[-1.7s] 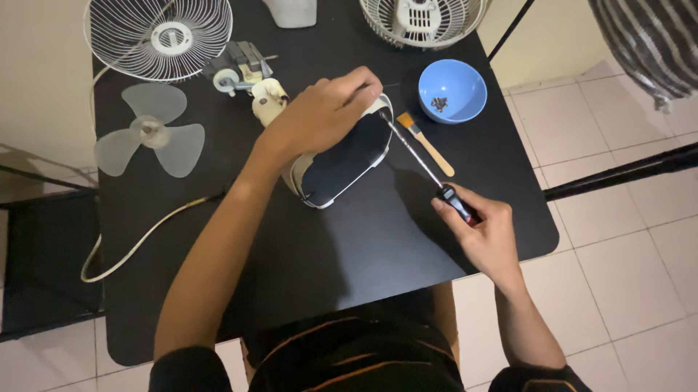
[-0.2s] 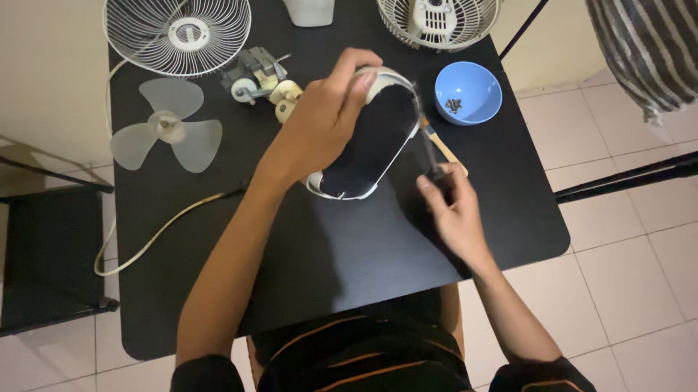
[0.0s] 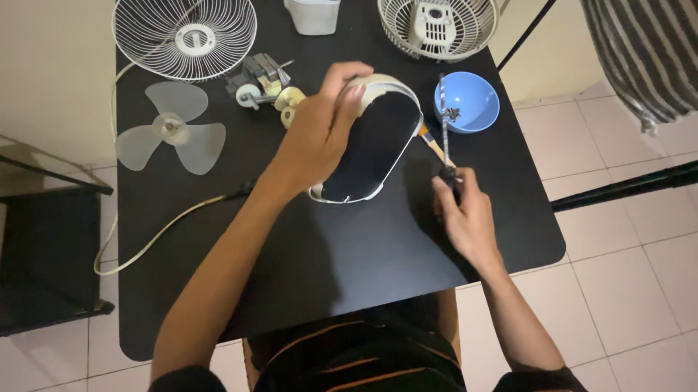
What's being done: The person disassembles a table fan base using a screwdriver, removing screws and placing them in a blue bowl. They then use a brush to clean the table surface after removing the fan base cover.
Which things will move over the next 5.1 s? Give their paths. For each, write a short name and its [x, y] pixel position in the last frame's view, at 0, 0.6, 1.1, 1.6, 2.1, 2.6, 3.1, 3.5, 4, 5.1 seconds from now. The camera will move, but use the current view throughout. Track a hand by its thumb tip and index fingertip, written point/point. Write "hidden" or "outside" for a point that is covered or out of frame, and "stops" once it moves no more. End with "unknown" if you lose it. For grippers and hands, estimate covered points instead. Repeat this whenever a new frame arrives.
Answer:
red and black screwdriver: [446, 152] [420, 163] [400, 170] stops
cream table fan base: [349, 133] [335, 146] [335, 139] [346, 123] [352, 120] [351, 118] [348, 116] [350, 115] [352, 124] [357, 121]
black base cover plate: [370, 147] [347, 164] [350, 156] [373, 125] [378, 123] [377, 121] [373, 118] [375, 116] [377, 123] [382, 131]
left hand: [361, 88]/[367, 74] [314, 141]/[318, 121] [309, 136]/[313, 115] [375, 68]/[377, 59] [386, 60]/[386, 51] [386, 58]/[386, 53] [383, 58]/[382, 52] [385, 57]/[382, 50] [387, 58]/[382, 56] [397, 100]/[392, 54]
right hand: [438, 182]/[446, 185] [382, 169]/[400, 148] [351, 202]/[368, 200] [354, 184]/[366, 175] [358, 180]/[365, 168] [356, 181]/[367, 174] [351, 175]/[369, 183] [345, 176]/[386, 191] [342, 184]/[370, 184] [351, 181]/[381, 184]

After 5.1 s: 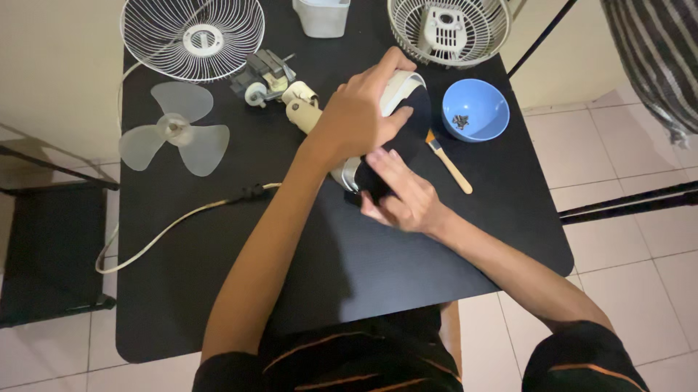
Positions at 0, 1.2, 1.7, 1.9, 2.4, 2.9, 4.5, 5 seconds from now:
red and black screwdriver: [409, 180] [409, 180] [409, 180] [409, 180] [409, 180] [409, 180] hidden [404, 162]
cream table fan base: [369, 131] [372, 136] [381, 138] [381, 138] [381, 138] [376, 137] [331, 97] [340, 91]
black base cover plate: [395, 142] [404, 254] [374, 256] [373, 244] stops
left hand: [411, 112]/[408, 67] [413, 125]/[399, 74] [357, 276]/[353, 258] [355, 269]/[350, 254] [291, 112]/[292, 113] [330, 109]/[328, 105] [352, 35]/[349, 27] [345, 24]/[338, 28]
right hand: [361, 191]/[391, 195] [459, 292]/[439, 280] [385, 313]/[374, 288] [391, 302]/[388, 273] [441, 71]/[424, 70] [436, 87]/[408, 83] [356, 151]/[355, 118] [401, 174]/[421, 167]

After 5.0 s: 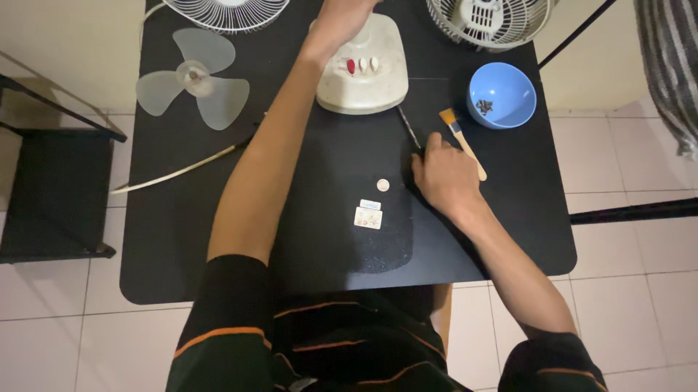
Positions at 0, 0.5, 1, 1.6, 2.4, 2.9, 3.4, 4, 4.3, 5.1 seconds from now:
red and black screwdriver: [417, 144] [424, 118] [424, 101] stops
black base cover plate: [372, 221] [372, 221] [376, 222] [364, 188] [362, 176] [362, 176] [362, 176] [362, 176] [360, 173] [365, 185]
wooden-handled brush: [462, 143] [462, 143] [469, 155] [475, 167] [415, 144] [416, 151] [414, 157] [419, 152] [413, 135] [424, 135]
left hand: outside [372, 38]/outside [377, 270]/[390, 198] [363, 231]/[360, 156] [457, 383]/[489, 366] unknown
right hand: [412, 158]/[433, 153] [414, 122]/[434, 126] [442, 104]/[453, 108] [475, 190]/[485, 171] [443, 112]/[441, 111] [443, 133]/[440, 137] [446, 141]/[429, 147] [436, 125]/[423, 143] [431, 116]/[418, 126] [442, 115]/[428, 127]

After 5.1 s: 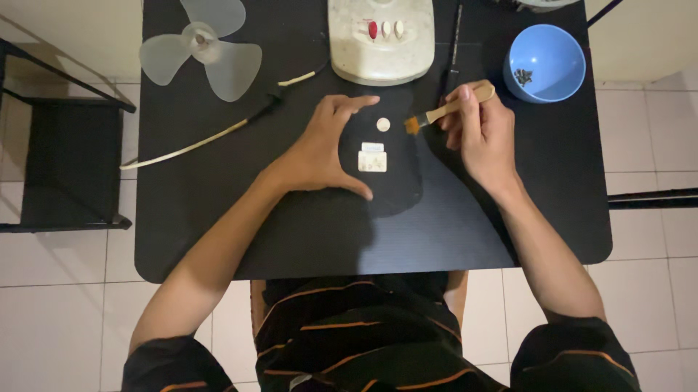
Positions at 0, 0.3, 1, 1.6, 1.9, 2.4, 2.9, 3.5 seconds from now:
black base cover plate: [380, 162] [379, 163] [389, 147] [377, 148] [378, 151] [380, 160] stops
wooden-handled brush: [449, 108] [452, 104] [520, 83] [422, 153] [443, 107] [428, 149] [424, 164] [431, 136]
left hand: [372, 201]/[376, 97] [365, 211]/[373, 110] [359, 171]/[390, 168] [370, 193]/[378, 106] [356, 208]/[379, 124] [357, 210]/[384, 129] [370, 146]/[377, 108] [362, 205]/[377, 115]
right hand: [468, 87]/[451, 101] [468, 85]/[452, 99] [573, 78]/[537, 84] [427, 134]/[424, 145] [449, 97]/[444, 106] [433, 124]/[430, 136] [419, 159]/[421, 166] [431, 135]/[439, 140]

